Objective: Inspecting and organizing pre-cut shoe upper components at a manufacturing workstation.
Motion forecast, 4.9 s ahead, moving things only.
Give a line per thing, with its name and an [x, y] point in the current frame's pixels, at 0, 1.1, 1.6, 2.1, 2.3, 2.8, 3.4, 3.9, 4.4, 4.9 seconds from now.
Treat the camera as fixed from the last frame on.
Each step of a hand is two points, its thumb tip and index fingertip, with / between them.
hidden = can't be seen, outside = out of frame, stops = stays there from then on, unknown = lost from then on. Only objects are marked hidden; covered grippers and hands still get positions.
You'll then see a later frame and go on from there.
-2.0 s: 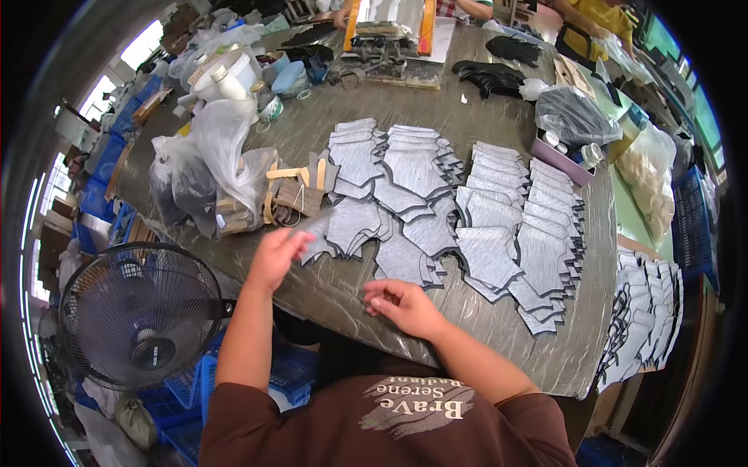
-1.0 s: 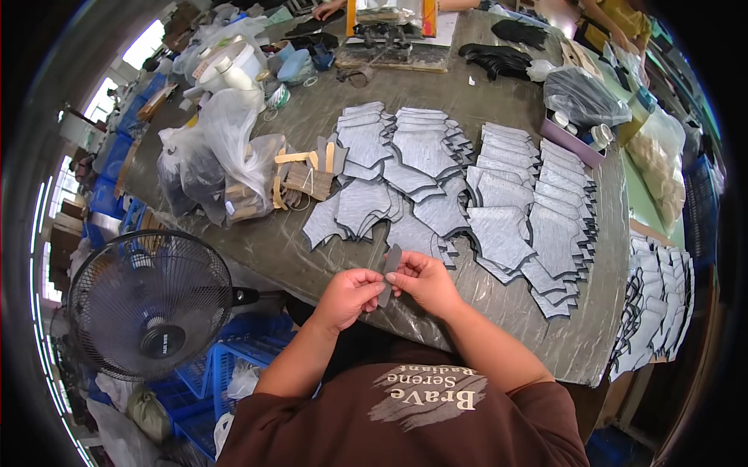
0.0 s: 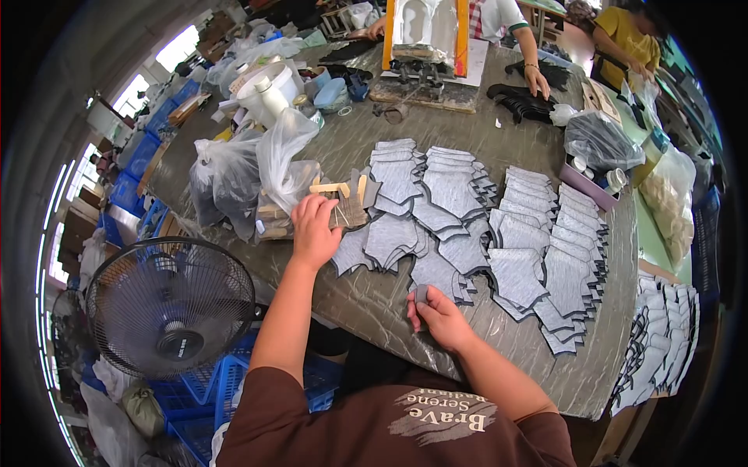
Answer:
small stack of gray strips: [421, 301] [414, 303] [417, 299] [425, 287] [421, 296] [425, 301] [418, 300] [418, 304] [431, 297] [431, 290]
tan-backed gray strip: hidden hidden [335, 181] [408, 285] [405, 285] [407, 298] [409, 312] hidden hidden hidden
left hand: [335, 226]/[334, 202] [356, 203]/[346, 186] [340, 186]/[339, 183] [408, 281]/[415, 280] [401, 289]/[407, 284] [394, 302]/[404, 295] [393, 311]/[405, 286] [411, 310]/[417, 339] [340, 221]/[342, 211] [379, 263]/[381, 258]
right hand: [414, 306]/[405, 300] [413, 310]/[399, 304] [414, 308]/[402, 301] [422, 293]/[411, 282] [421, 295]/[408, 289] [422, 292]/[412, 296] [418, 297]/[409, 301] [419, 301]/[401, 309] [427, 292]/[417, 299] [420, 294]/[412, 293]

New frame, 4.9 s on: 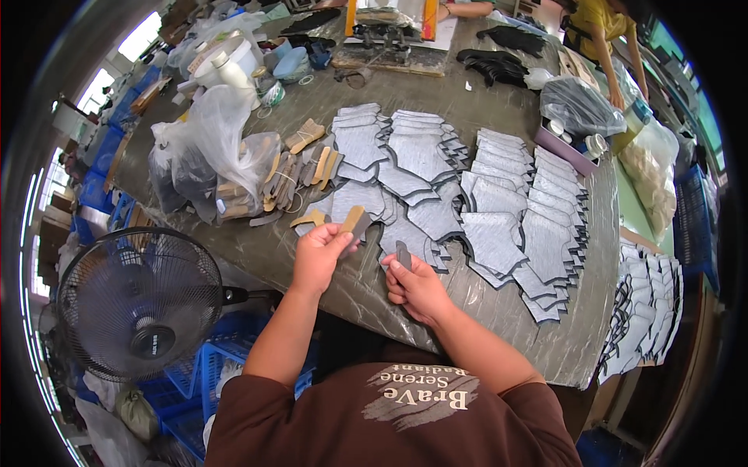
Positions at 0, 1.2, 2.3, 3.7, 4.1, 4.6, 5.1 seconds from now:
small stack of gray strips: [403, 259] [407, 266] [380, 284] [404, 257] [414, 255] [419, 263] [409, 260]
tan-backed gray strip: [352, 222] [386, 253] hidden hidden hidden hidden hidden
tan-backed gray strip: [317, 219] [317, 219] [317, 219] [327, 242] [331, 244] hidden hidden
tan-backed gray strip: [302, 219] [302, 219] [302, 219] [302, 219] [302, 219] [302, 219] [388, 271]
left hand: [346, 234]/[349, 229] [376, 268]/[379, 272] [365, 289]/[367, 276] [331, 259]/[321, 254] [330, 262]/[319, 259] [352, 247]/[352, 242] [384, 276]/[381, 269]
right hand: [391, 264]/[384, 264] [395, 261]/[387, 254] [389, 292]/[387, 285] [406, 262]/[391, 266] [404, 258]/[402, 269] [412, 251]/[404, 267] [392, 266]/[386, 258]

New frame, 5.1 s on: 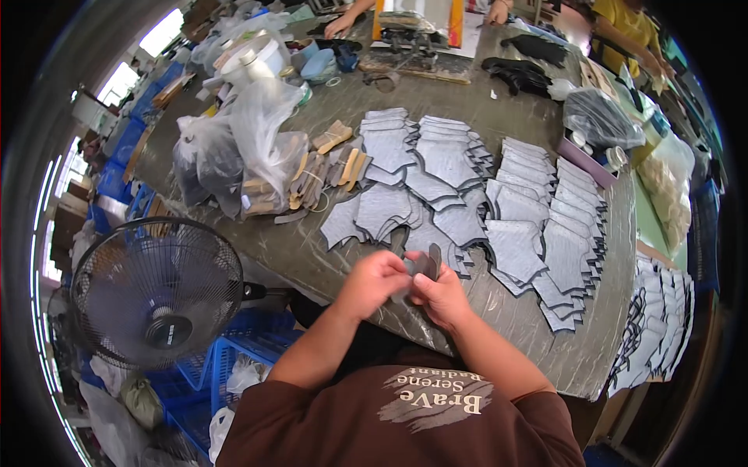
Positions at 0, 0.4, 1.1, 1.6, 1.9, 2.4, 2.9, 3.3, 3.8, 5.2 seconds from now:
small stack of gray strips: [431, 264] [435, 262] [451, 252] [435, 254] [433, 253] [413, 293] [429, 267] [427, 278] [417, 300] [391, 295]
few gray and tan strips: hidden hidden [352, 166] [349, 173] [387, 229] [409, 286] [394, 269] [415, 288] hidden hidden
left hand: [406, 279]/[403, 272] [287, 227]/[283, 218] [364, 198]/[357, 189] [343, 187]/[341, 187] [376, 246]/[372, 242] [390, 293]/[385, 283] [377, 259]/[381, 254] [405, 287]/[408, 278] [403, 293]/[401, 274] [387, 309]/[390, 298]
right hand: [414, 269]/[409, 261] [421, 264]/[416, 273] [436, 251]/[427, 261] [419, 258]/[414, 266] [419, 258]/[411, 263] [411, 307]/[392, 305] [417, 275]/[395, 274] [423, 273]/[420, 294] [418, 287]/[423, 318] [398, 309]/[399, 299]

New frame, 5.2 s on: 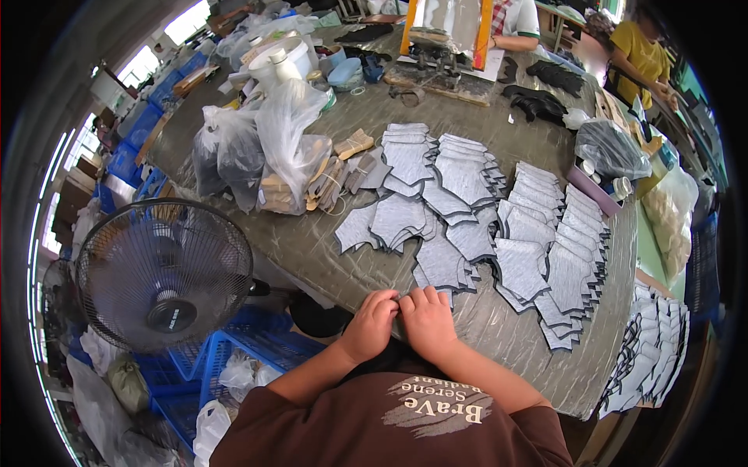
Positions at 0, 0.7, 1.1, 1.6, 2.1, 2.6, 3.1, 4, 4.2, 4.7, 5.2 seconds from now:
small stack of gray strips: [399, 304] [406, 299] [405, 304] [400, 299] [345, 228] [344, 231] [330, 226] [347, 298] stops
small rubber-banded bundle of strips: [353, 145] [353, 145] [353, 145] [353, 145] [353, 145] [366, 149] [347, 163] [354, 273] stops
left hand: [393, 316]/[398, 306] [397, 317]/[399, 285] [391, 309]/[399, 295] [390, 313]/[395, 296] [333, 245]/[334, 233] [334, 249]/[332, 236] [318, 249]/[315, 238] [333, 308]/[337, 299] [333, 308]/[337, 299] [330, 307]/[335, 299] [325, 306]/[330, 297]
right hand: [404, 318]/[406, 308] [409, 313]/[410, 307] [412, 310]/[411, 302] [408, 309]/[403, 292] [369, 160]/[369, 152] [374, 145]/[379, 140] [367, 164]/[368, 157] [361, 291]/[371, 283] stops

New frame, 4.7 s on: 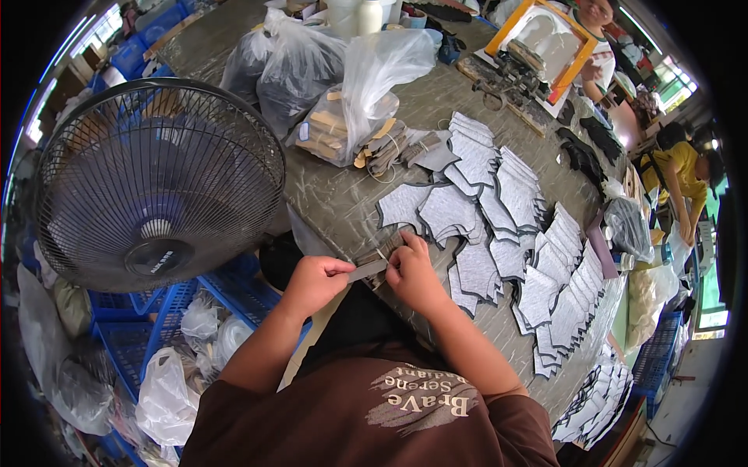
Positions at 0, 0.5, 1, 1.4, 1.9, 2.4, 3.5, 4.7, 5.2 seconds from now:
small rubber-banded bundle of strips: [381, 253] [381, 255] [379, 255] [380, 255] [379, 256] [383, 256] [386, 257] [375, 254] [411, 167]
left hand: [344, 278]/[350, 270] [345, 278]/[352, 269] [346, 281]/[352, 271] [349, 279]/[361, 266] [360, 273]/[364, 265] [369, 265]/[374, 261] [374, 270]/[367, 264] [349, 239]/[346, 230] [368, 163]/[363, 132]
right hand: [390, 269]/[393, 265] [388, 272]/[393, 265] [387, 271]/[394, 263] [387, 270]/[393, 263] [387, 271]/[394, 261] [389, 268]/[395, 263] [388, 274]/[400, 234] [380, 275]/[397, 239] [429, 180]/[424, 148]

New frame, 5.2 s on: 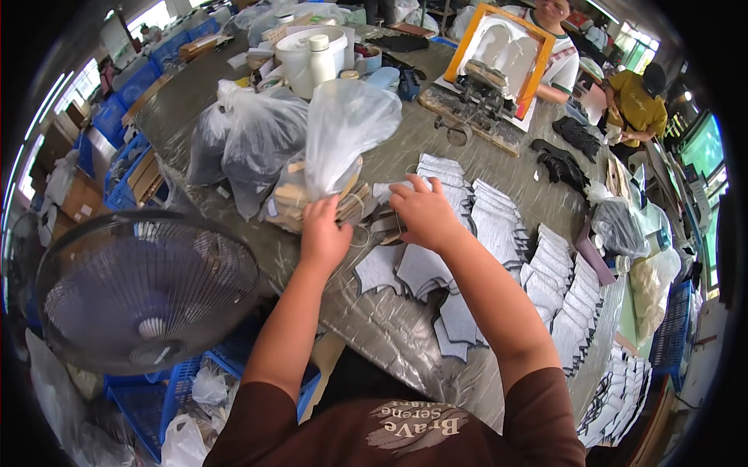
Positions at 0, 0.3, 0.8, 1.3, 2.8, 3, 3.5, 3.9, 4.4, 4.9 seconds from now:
small rubber-banded bundle of strips: [388, 219] [380, 229] [398, 163] [380, 139] [398, 149] [398, 149] [398, 149] hidden hidden hidden
large rubber-banded bundle of strips: [354, 208] [355, 209] [349, 181] [362, 134] [365, 162] [365, 162] [365, 162] hidden hidden hidden
clear plastic bag of tan strips: [324, 163] [324, 163] [324, 163] [324, 163] [352, 263] [351, 275] [345, 253] [347, 180] [345, 167] [379, 169]
left hand: [343, 225]/[333, 195] [354, 236]/[351, 199] [344, 189]/[333, 175] [370, 136]/[350, 128] [288, 304]/[299, 289] [280, 323]/[285, 305] [270, 270]/[276, 280] [250, 170]/[259, 173] [260, 76]/[265, 78] [349, 24]/[358, 27]
right hand: [406, 232]/[396, 201] [402, 240]/[384, 212] [393, 174]/[406, 157] [373, 141]/[400, 144] [366, 220]/[369, 218] [404, 284]/[415, 256] [429, 234]/[433, 228] [434, 115]/[440, 110] [431, 55]/[438, 50] [392, 51]/[390, 13]

